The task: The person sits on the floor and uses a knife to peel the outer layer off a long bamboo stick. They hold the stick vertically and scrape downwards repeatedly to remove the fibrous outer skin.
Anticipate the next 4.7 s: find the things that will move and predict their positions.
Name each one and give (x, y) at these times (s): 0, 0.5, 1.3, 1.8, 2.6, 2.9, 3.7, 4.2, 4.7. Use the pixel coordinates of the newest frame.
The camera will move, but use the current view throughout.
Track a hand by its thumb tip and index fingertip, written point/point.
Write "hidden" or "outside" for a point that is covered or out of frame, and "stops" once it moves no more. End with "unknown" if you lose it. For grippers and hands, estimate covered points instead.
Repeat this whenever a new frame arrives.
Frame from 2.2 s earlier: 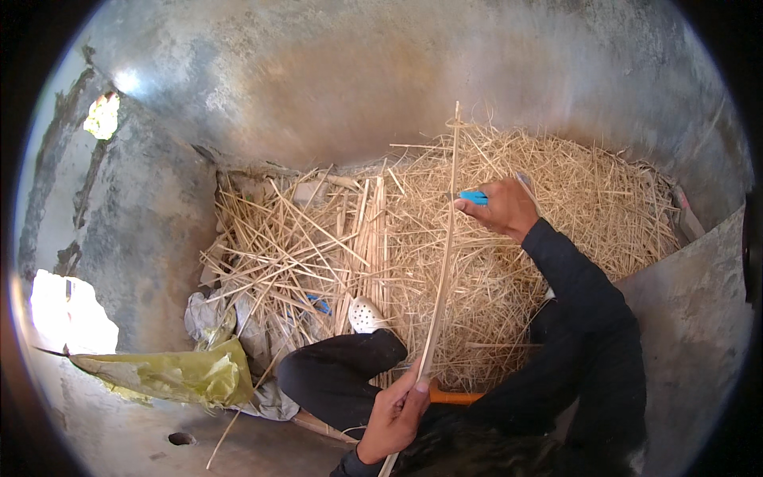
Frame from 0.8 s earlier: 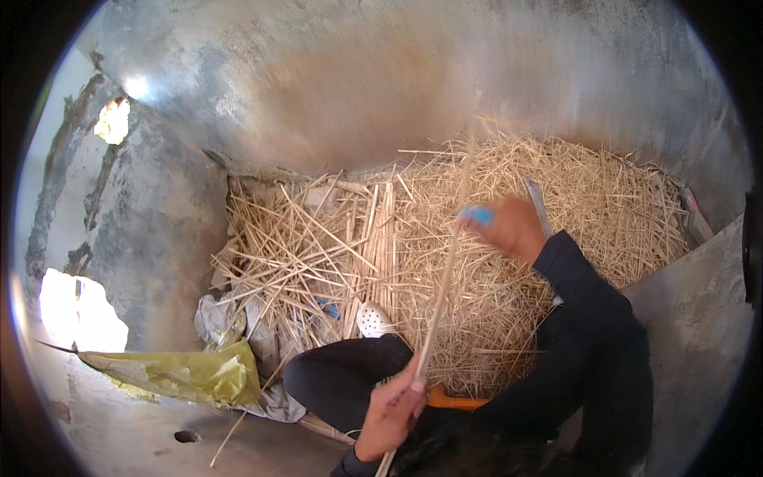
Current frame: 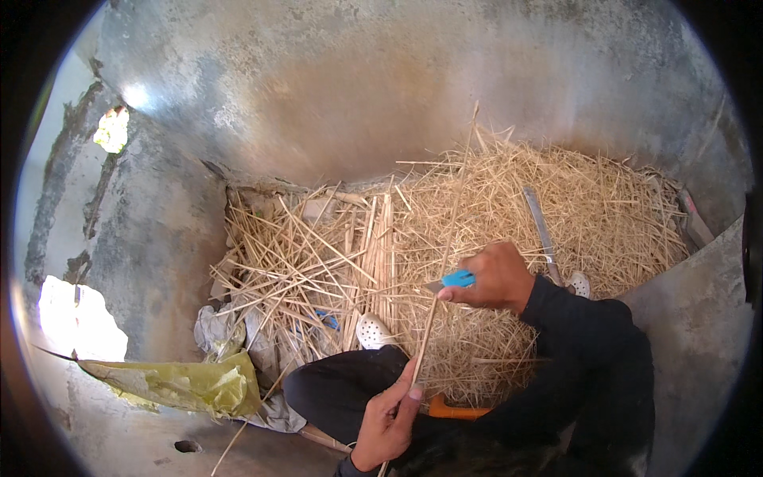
long bamboo strip: (436, 296) (459, 294) (440, 281) (432, 283) (435, 281) (436, 283) (429, 293) (465, 304) (435, 290)
blue utility knife: (460, 279) (497, 182) (469, 271) (456, 267) (500, 186) (469, 244) (454, 279) (521, 160) (462, 286)
left hand: (420, 389)/(416, 359) (435, 403)/(436, 372) (412, 376)/(427, 349) (408, 380)/(423, 352) (409, 378)/(420, 356) (413, 380)/(414, 352) (413, 392)/(409, 353) (429, 414)/(430, 377) (417, 390)/(424, 354)
right hand: (449, 264)/(480, 251) (480, 181)/(512, 188) (445, 304)/(486, 282) (438, 289)/(479, 266) (478, 187)/(516, 212) (443, 281)/(486, 271) (438, 284)/(478, 268) (498, 161)/(524, 180) (446, 295)/(486, 279)

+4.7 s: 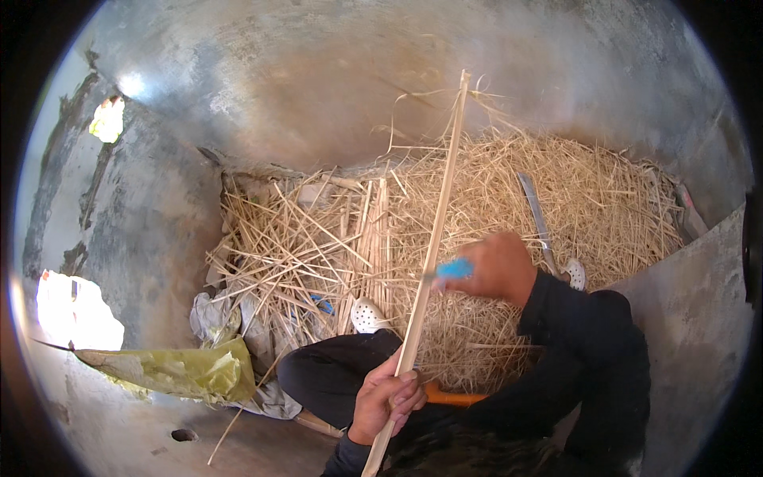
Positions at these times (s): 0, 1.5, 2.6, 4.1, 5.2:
long bamboo strip: (428, 272) (441, 279) (427, 271) (451, 290) (425, 254)
blue utility knife: (455, 270) (474, 204) (454, 246) (515, 156) (460, 231)
left hand: (410, 374)/(417, 338) (417, 395)/(414, 360) (403, 381)/(416, 353) (412, 385)/(421, 362) (397, 367)/(411, 366)
right hand: (440, 277)/(479, 263) (453, 219)/(479, 220) (439, 264)/(476, 254) (489, 151)/(525, 176) (439, 256)/(473, 245)

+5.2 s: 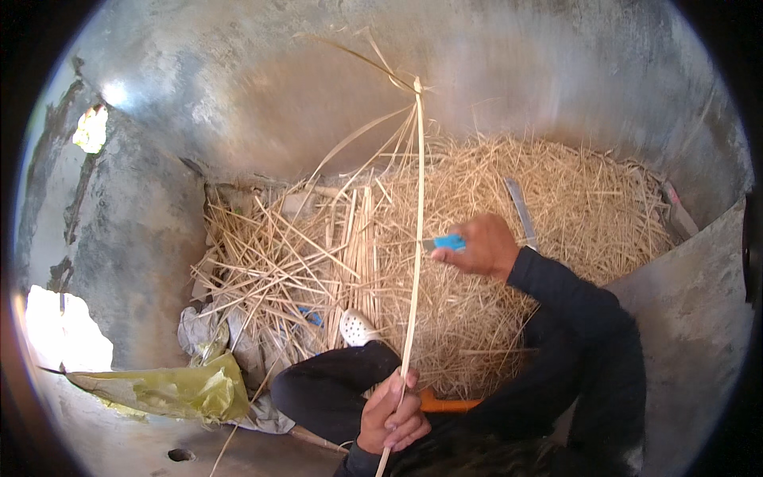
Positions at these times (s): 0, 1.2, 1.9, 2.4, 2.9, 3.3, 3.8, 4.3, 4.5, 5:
long bamboo strip: (417, 270) (418, 283) (433, 276) (427, 276) (449, 285) (462, 285) (439, 278) (453, 279) (453, 265) (485, 278)
blue utility knife: (451, 242) (452, 282) (460, 257) (462, 223) (492, 160) (509, 163) (477, 237) (490, 230) (490, 218) (538, 138)
left hand: (396, 384)/(410, 383) (399, 386)/(415, 387) (406, 394)/(423, 394) (405, 397)/(423, 398) (419, 419)/(432, 421) (431, 401)/(440, 400) (422, 384)/(432, 385) (433, 390)/(442, 388) (429, 394)/(439, 392) (440, 418)/(446, 413)
right hand: (432, 269)/(464, 255) (435, 302)/(468, 277) (440, 285)/(473, 258) (444, 244)/(479, 224) (474, 161)/(498, 170) (506, 136)/(518, 181) (456, 262)/(488, 247) (469, 255)/(508, 226) (470, 244)/(511, 217) (516, 141)/(540, 160)

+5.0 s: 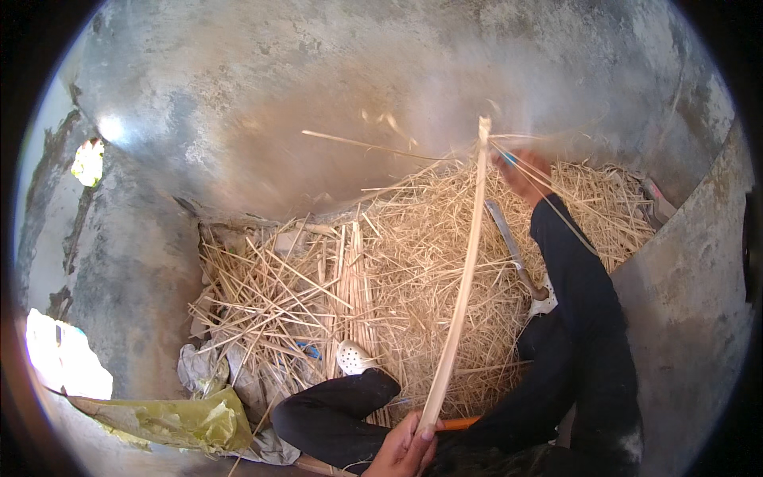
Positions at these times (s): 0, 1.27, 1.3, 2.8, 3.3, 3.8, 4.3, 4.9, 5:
long bamboo strip: (465, 292) (421, 290) (422, 286) (421, 294) (432, 293) (429, 308) (410, 297) (411, 298) (419, 300)
blue utility knife: (509, 159) (448, 274) (451, 251) (445, 296) (463, 220) (478, 208) (443, 292) (439, 297) (450, 260)
left hand: (434, 425)/(440, 421) (407, 404)/(420, 404) (408, 404)/(421, 404) (403, 395)/(420, 404) (410, 408)/(425, 418) (414, 404)/(425, 410) (403, 395)/(413, 402) (405, 401)/(413, 408) (407, 403)/(416, 409)
right hand: (488, 164)/(514, 179) (433, 288)/(465, 265) (435, 276)/(468, 256) (430, 310)/(461, 289) (448, 235)/(467, 225) (473, 188)/(479, 227) (428, 304)/(460, 284) (426, 303)/(459, 285) (430, 287)/(461, 273)

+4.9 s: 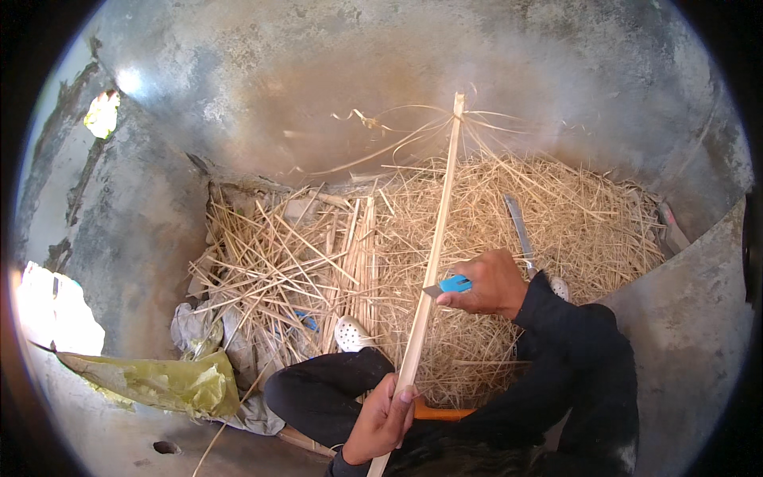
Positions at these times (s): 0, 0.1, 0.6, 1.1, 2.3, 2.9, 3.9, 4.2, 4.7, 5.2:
long bamboo strip: (429, 281) (437, 285) (437, 286) (470, 300) (440, 284) (476, 295) (429, 287) stops
blue utility knife: (455, 284) (471, 247) (473, 241) (529, 171) (475, 246) (529, 159) (457, 270) (452, 284) (447, 289) (466, 239)
left hand: (410, 387)/(416, 395) (412, 389)/(418, 396) (412, 392)/(422, 399) (430, 406)/(440, 412) (414, 382)/(429, 383) (430, 407)/(443, 407) (417, 384)/(423, 380) (419, 387)/(425, 380) (419, 385)/(424, 365) (413, 389)/(407, 361)
right hand: (443, 288)/(476, 274) (449, 273)/(479, 263) (456, 250)/(488, 242) (512, 171)/(531, 185) (454, 264)/(487, 258) (509, 159)/(527, 177) (447, 274)/(484, 260) (443, 286)/(469, 271) (433, 304)/(466, 284) (444, 264)/(479, 261)

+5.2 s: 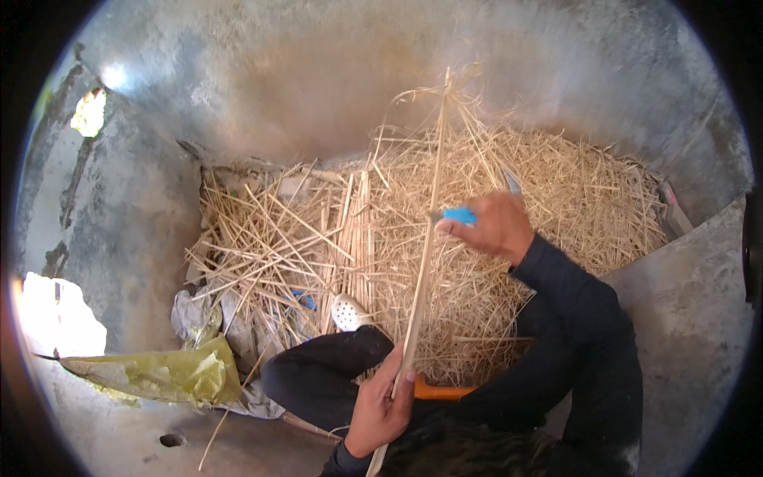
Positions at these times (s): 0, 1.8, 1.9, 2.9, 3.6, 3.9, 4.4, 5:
long bamboo strip: (424, 270) (419, 280) (420, 282) (421, 279) (424, 294) (422, 293) (412, 287) (442, 293)
blue utility knife: (460, 216) (467, 206) (468, 210) (457, 230) (486, 198) (461, 238) (450, 230) (498, 165)
left hand: (409, 375)/(402, 345) (392, 388)/(391, 344) (396, 387)/(396, 342) (393, 390)/(395, 349) (410, 385)/(404, 354) (409, 386)/(403, 353) (403, 384)/(393, 351) (418, 398)/(412, 360)
right hand: (437, 243)/(474, 238) (434, 264)/(469, 257) (442, 237)/(477, 241) (445, 232)/(468, 227) (462, 201)/(502, 219) (443, 254)/(484, 255) (432, 248)/(471, 241) (478, 162)/(503, 185)

